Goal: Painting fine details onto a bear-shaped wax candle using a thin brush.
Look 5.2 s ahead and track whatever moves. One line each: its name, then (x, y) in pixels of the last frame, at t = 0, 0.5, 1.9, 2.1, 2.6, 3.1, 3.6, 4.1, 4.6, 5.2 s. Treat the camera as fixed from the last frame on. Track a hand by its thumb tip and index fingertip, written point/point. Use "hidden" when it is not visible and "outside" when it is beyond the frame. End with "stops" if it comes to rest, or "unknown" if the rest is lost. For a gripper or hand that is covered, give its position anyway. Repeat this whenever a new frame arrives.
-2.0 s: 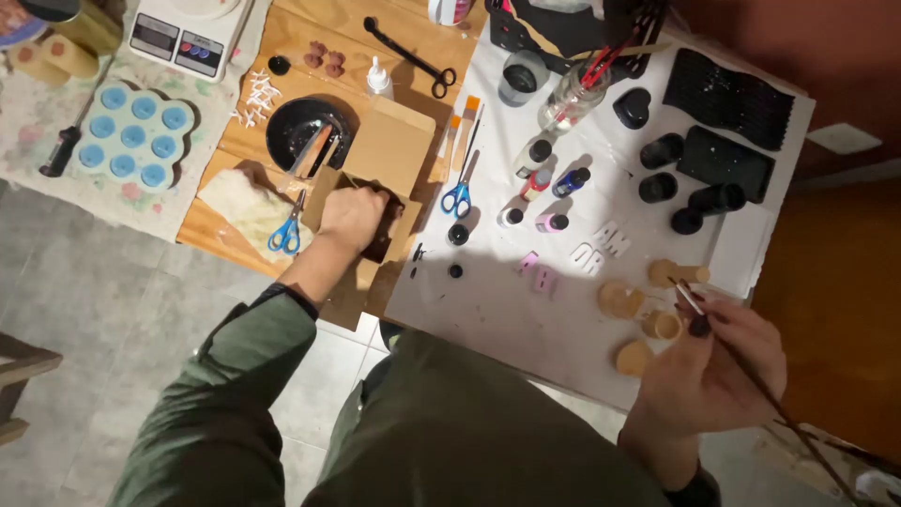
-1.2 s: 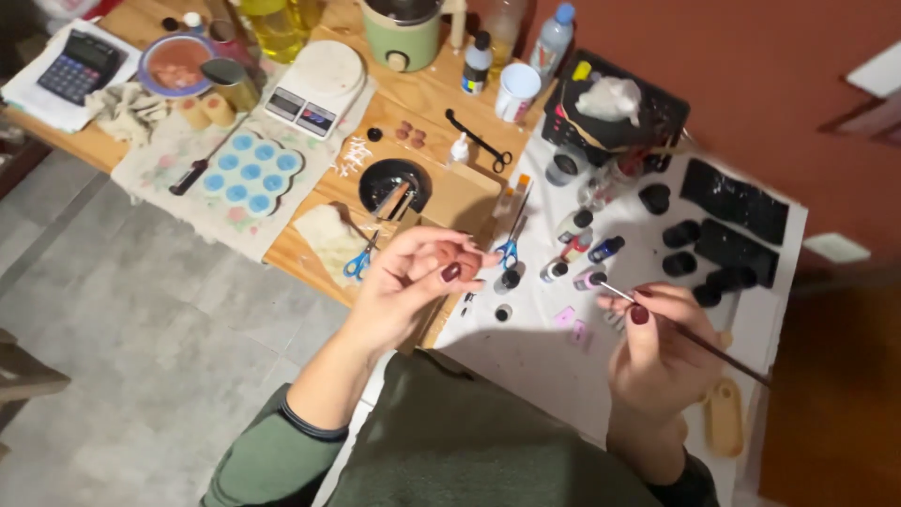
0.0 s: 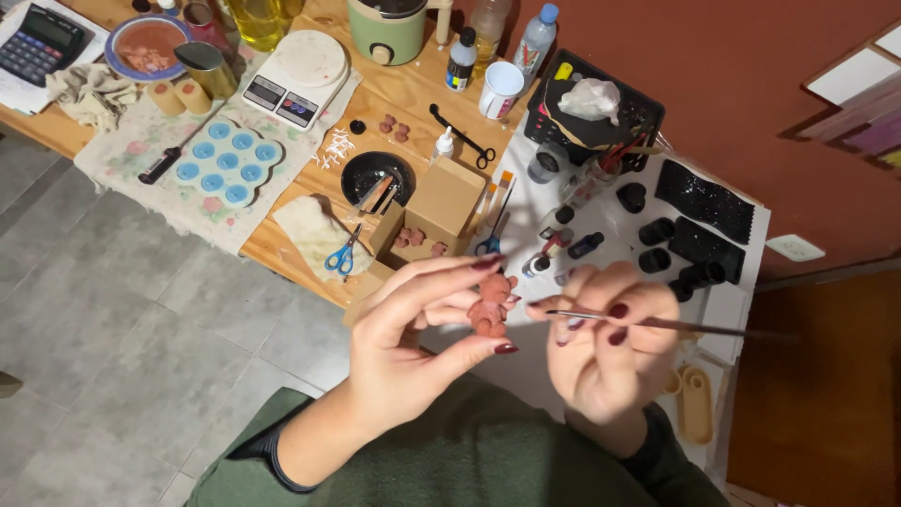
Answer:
reddish-brown bear-shaped candle: (490, 307) (480, 341) (486, 392) (482, 387) (483, 382) stops
thin dark-handled paintbrush: (669, 324) (670, 351) (674, 441) (677, 438) (671, 396) stops
left hand: (499, 342)/(487, 275) (504, 369)/(471, 297) (499, 428)/(438, 336) (498, 414)/(438, 339) (498, 399)/(444, 337) (503, 400)/(446, 332) stops
right hand: (616, 330)/(615, 312) (606, 348)/(621, 326) (608, 423)/(640, 402) (595, 414)/(618, 397) (586, 391)/(603, 372) (574, 377)/(580, 374) stops

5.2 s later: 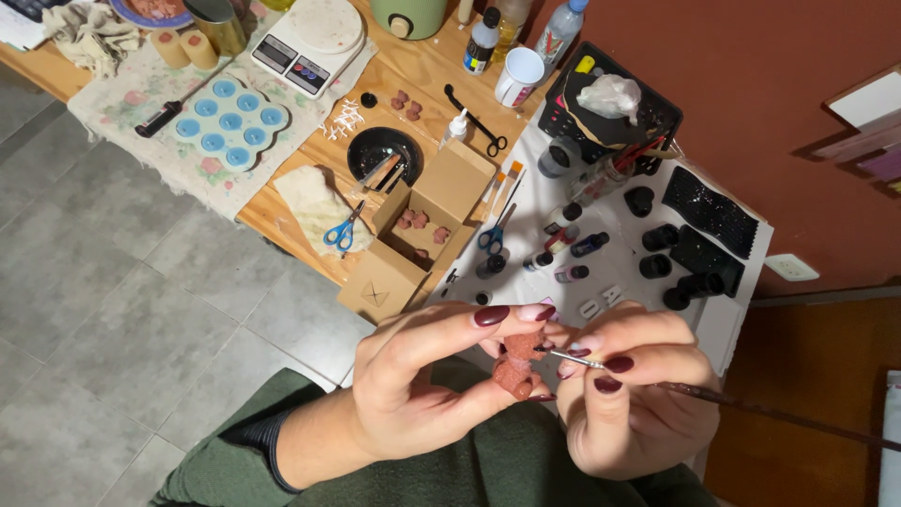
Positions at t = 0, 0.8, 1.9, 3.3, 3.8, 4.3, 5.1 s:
thin dark-handled paintbrush: (712, 394) (733, 316) (723, 325) stops
left hand: (532, 390)/(489, 313) (492, 404)/(514, 319) stops
right hand: (606, 372)/(618, 361) (646, 346)/(615, 324) (627, 348)/(615, 316) (629, 353)/(617, 319) (630, 350)/(624, 313) (631, 352)/(625, 313) (639, 350)/(623, 316)

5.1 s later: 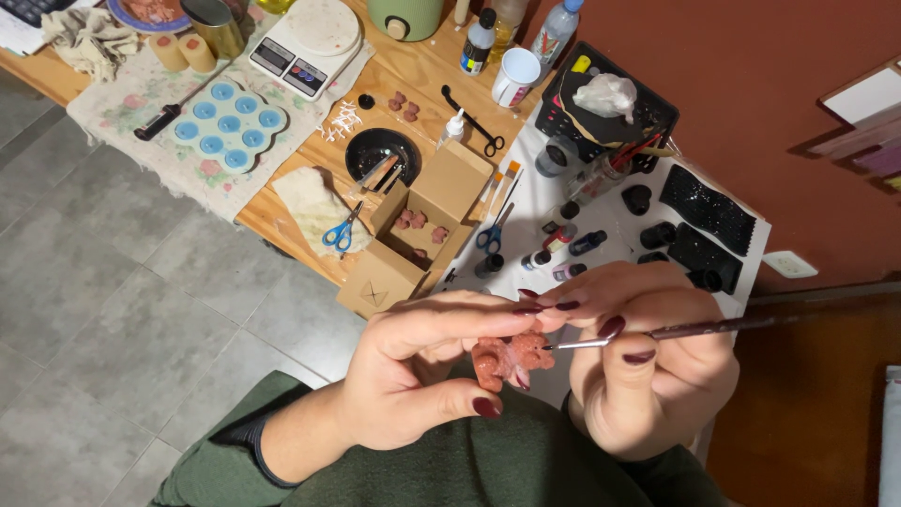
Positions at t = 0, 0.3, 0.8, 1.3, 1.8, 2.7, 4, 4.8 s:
reddish-brown bear-shaped candle: (510, 358) (509, 360) (501, 365) (501, 367) (500, 368) (500, 366) (501, 355) (487, 324)
thin dark-handled paintbrush: (724, 325) (729, 288) (715, 274) (715, 272) (716, 271) (716, 273) (740, 280) (728, 340)
left hand: (488, 403)/(516, 322) (485, 382)/(533, 324) (469, 382)/(515, 338) (468, 387)/(514, 343) (466, 389)/(510, 345) (470, 389)/(510, 347) (470, 388)/(513, 329) (461, 363)/(468, 300)
right hand: (635, 351)/(620, 317) (642, 325)/(602, 321) (613, 331)/(588, 335) (616, 332)/(589, 333) (613, 337)/(583, 338) (606, 334)/(585, 341) (659, 323)/(632, 304) (649, 360)/(631, 314)

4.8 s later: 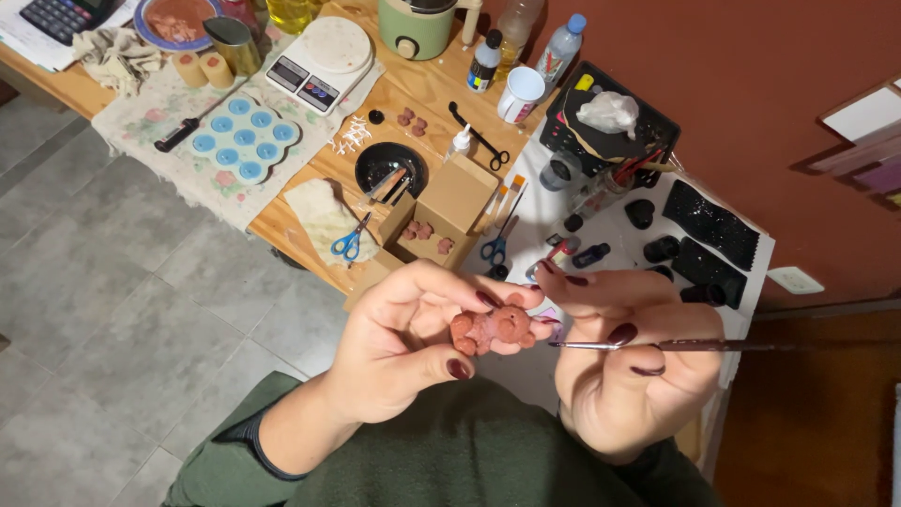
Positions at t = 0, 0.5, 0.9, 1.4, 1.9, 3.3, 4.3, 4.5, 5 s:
reddish-brown bear-shaped candle: (491, 330) (494, 328) (487, 316) (480, 314) stops
thin dark-handled paintbrush: (721, 345) (702, 355) (671, 427) (644, 434) (632, 435) (629, 428) stops
left hand: (466, 367)/(473, 306) (475, 373)/(468, 308) (467, 367)/(458, 303) (463, 361)/(453, 303) (463, 370)/(455, 306) stops
right hand: (646, 364)/(629, 322) (622, 361)/(622, 318) (602, 410)/(615, 380) (578, 399)/(619, 389) (564, 396)/(604, 384) (559, 397)/(594, 381) stops

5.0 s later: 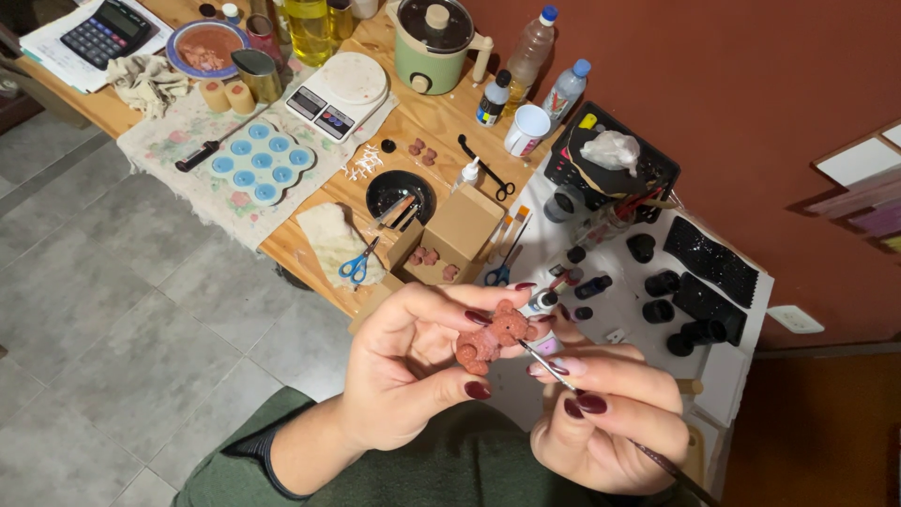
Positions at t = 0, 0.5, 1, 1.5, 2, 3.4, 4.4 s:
thin dark-handled paintbrush: (629, 439) (629, 439) (630, 439) (633, 439) (685, 401) (689, 293) (691, 297)
right hand: (567, 409)/(601, 396) (567, 410)/(600, 396) (566, 407)/(600, 396) (565, 405)/(601, 394) (636, 386)/(646, 362) (596, 319)/(572, 311) (597, 319)/(571, 315)

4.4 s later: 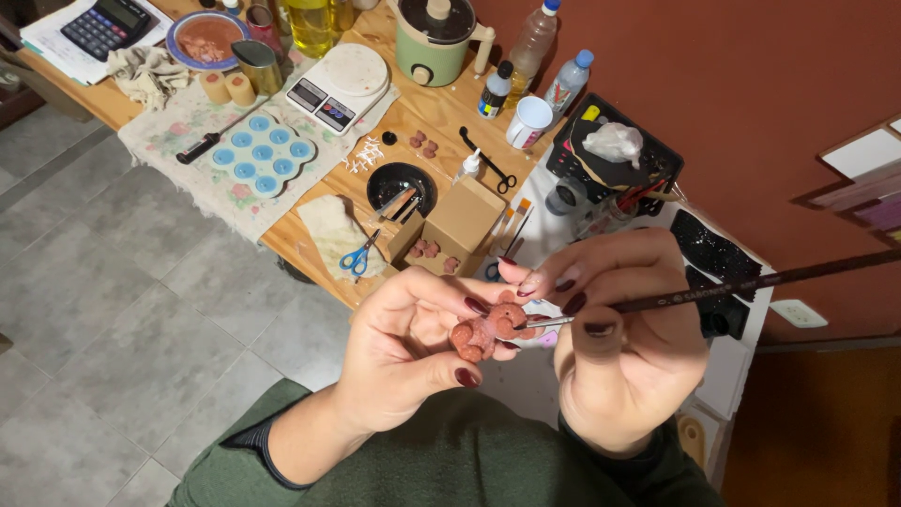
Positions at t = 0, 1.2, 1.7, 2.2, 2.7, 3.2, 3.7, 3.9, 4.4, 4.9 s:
reddish-brown bear-shaped candle: (489, 328) (477, 305) (476, 311) (482, 332) (483, 342) (482, 349) stops
thin dark-handled paintbrush: (697, 293) (672, 375) (624, 414) (611, 441) (600, 445) stops
left hand: (469, 370)/(461, 310) (492, 353)/(438, 256) (488, 356)/(429, 256) (494, 382)/(433, 272) (492, 390)/(433, 286) (494, 391)/(434, 293) (493, 395)/(435, 297) stops
right hand: (600, 315)/(573, 310) (621, 359)/(624, 337) (570, 379)/(588, 364) (553, 415)/(580, 399) (539, 427)/(566, 408) (539, 427)/(567, 409) (540, 423)/(564, 407) stops

